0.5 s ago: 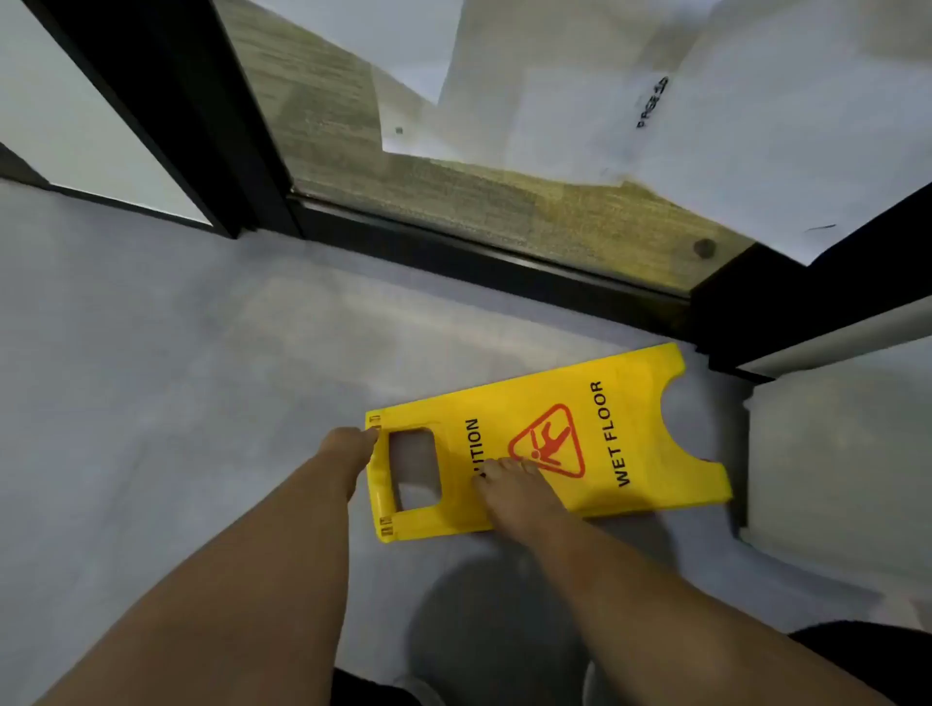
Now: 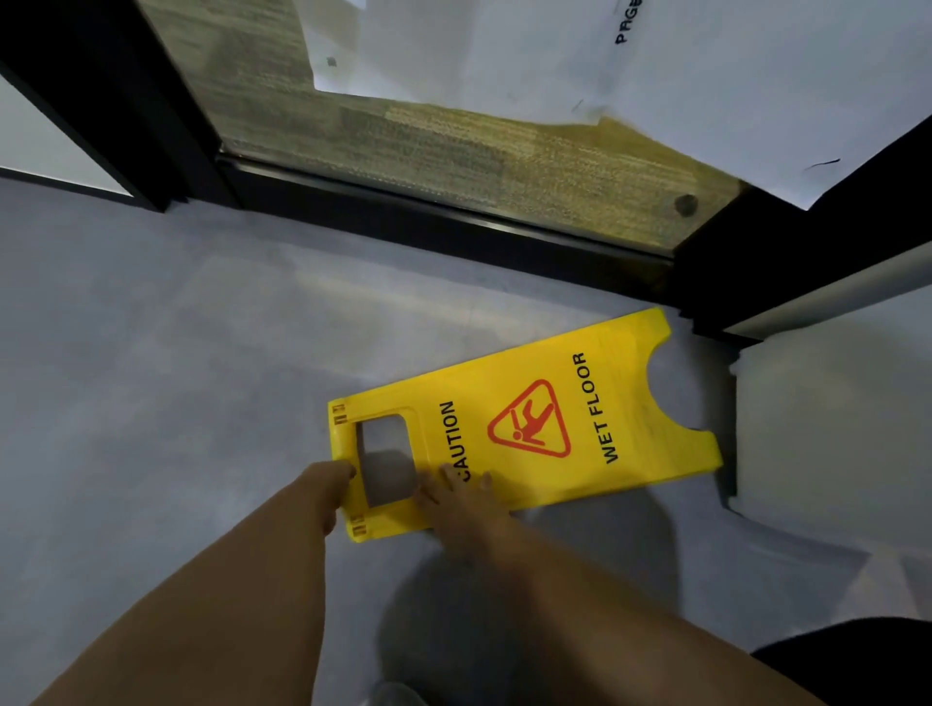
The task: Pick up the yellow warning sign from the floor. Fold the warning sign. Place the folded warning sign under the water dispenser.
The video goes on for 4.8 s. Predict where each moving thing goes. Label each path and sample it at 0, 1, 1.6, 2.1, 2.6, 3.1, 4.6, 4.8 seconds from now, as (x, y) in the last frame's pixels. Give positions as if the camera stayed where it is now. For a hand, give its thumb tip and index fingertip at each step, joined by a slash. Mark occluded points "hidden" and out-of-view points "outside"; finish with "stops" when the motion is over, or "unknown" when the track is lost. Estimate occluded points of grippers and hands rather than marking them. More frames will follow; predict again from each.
yellow wet floor sign: (524, 424) (618, 377) (794, 340) (805, 304) (853, 254) outside hidden hidden
left hand: (356, 469)/(334, 475) (386, 296)/(410, 342) (690, 64)/(687, 135) (786, 177)/outside (856, 97)/(714, 5) (928, 234)/(742, 145) unknown
right hand: (440, 518)/(420, 481) (512, 510)/(490, 455) (867, 614)/(799, 478) outside/(927, 359) outside outside unknown

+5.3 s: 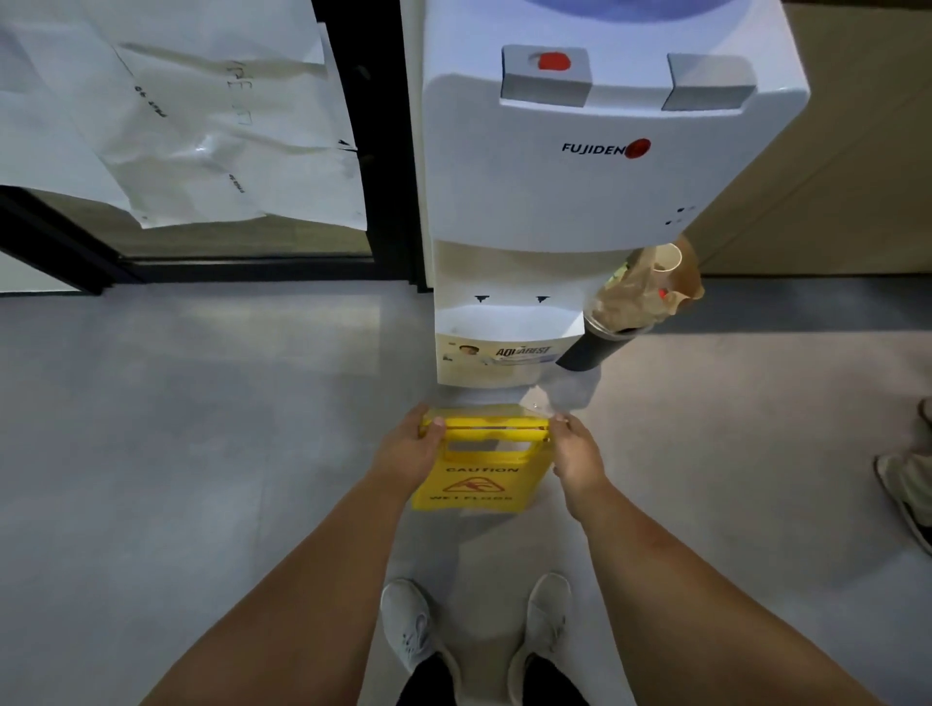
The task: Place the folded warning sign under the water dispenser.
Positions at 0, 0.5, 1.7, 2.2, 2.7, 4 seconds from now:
yellow wet floor sign: (482, 457) (513, 450) (510, 481) (512, 478) (513, 484) (529, 483)
left hand: (439, 417)/(426, 402) (470, 438)/(453, 417) (465, 462)/(445, 452) (467, 458)/(448, 447) (472, 466)/(451, 464) (487, 465)/(468, 469)
right hand: (558, 415)/(547, 416) (582, 431)/(583, 422) (569, 458)/(571, 460) (573, 454)/(573, 461) (574, 462)/(577, 473) (592, 464)/(594, 477)

